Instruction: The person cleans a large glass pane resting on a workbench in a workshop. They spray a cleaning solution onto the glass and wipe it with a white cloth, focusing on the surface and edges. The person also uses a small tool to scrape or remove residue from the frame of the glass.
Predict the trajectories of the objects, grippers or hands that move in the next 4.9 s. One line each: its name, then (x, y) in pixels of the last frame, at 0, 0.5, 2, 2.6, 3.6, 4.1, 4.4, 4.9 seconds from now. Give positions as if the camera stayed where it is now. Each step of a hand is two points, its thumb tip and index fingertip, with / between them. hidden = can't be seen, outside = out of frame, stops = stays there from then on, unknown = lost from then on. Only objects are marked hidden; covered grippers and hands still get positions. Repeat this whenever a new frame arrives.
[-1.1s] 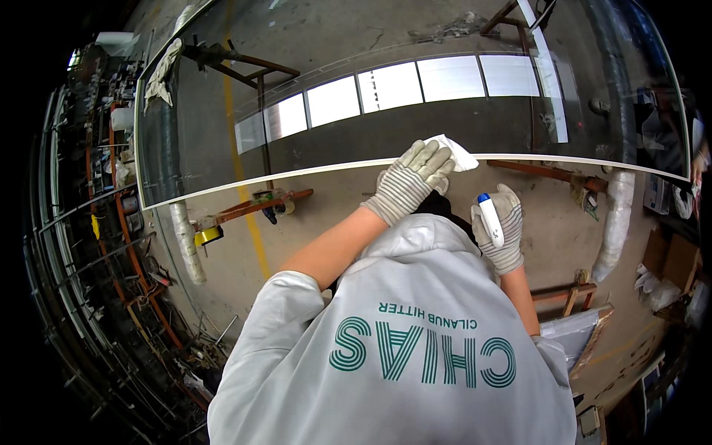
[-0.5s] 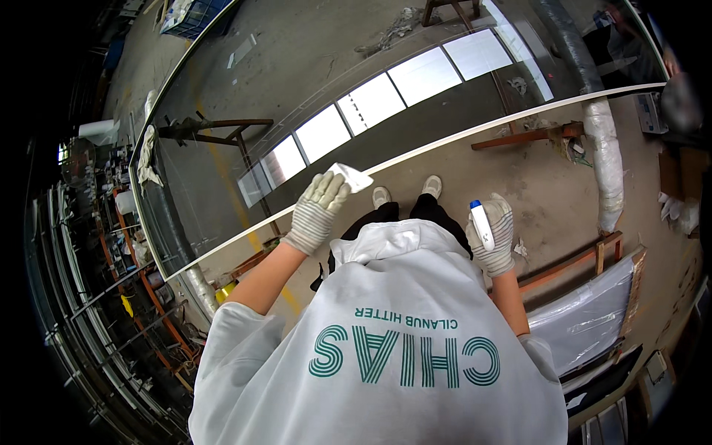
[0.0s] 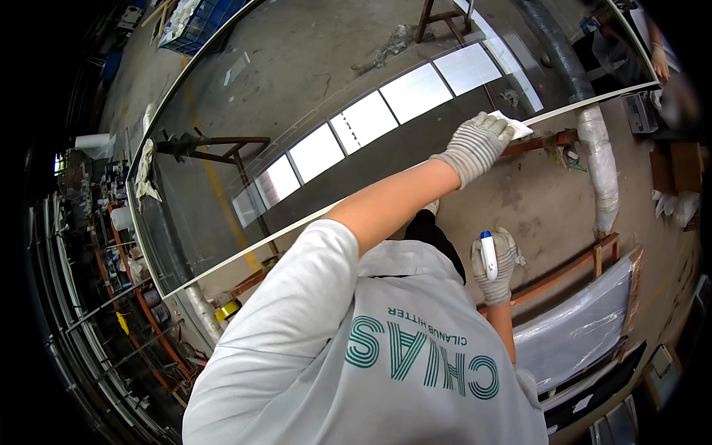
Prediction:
white folded wiping cloth: (510, 126) (235, 242) (211, 221) (211, 209) (208, 209) (297, 198) (229, 179) (258, 166)
white spray bottle with blue nozzle: (489, 256) (427, 253) (412, 189) (410, 188) (407, 188) (404, 190) stops
left hand: (492, 142)/(505, 128) (232, 254)/(238, 244) (224, 238)/(218, 220) (227, 224)/(220, 207) (219, 227)/(212, 211) (297, 221)/(295, 201) (255, 195)/(236, 180) (266, 185)/(260, 168)
right hand: (479, 249)/(487, 235) (417, 244)/(418, 234) (402, 188)/(401, 165) (405, 187)/(399, 162) (397, 187)/(396, 167) (393, 192)/(393, 172) stops

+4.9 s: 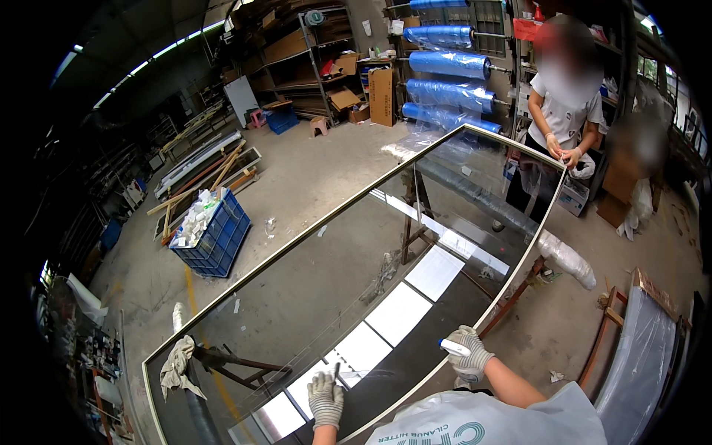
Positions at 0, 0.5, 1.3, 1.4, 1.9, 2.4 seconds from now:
white folded wiping cloth: (329, 375) (391, 369) (384, 372) (371, 379) (447, 321) (394, 358)
white spray bottle with blue nozzle: (457, 354) (465, 350) (494, 348) (508, 346) (535, 348) (516, 357)
left hand: (340, 389)/(330, 377) (405, 392)/(390, 372) (403, 380)/(383, 371) (392, 382)/(371, 376) (469, 333)/(444, 321) (412, 368)/(392, 361)
right hand: (450, 358)/(446, 351) (454, 354)/(450, 344) (489, 356)/(484, 343) (503, 355)/(499, 342) (529, 354)/(528, 341) (510, 360)/(507, 349)

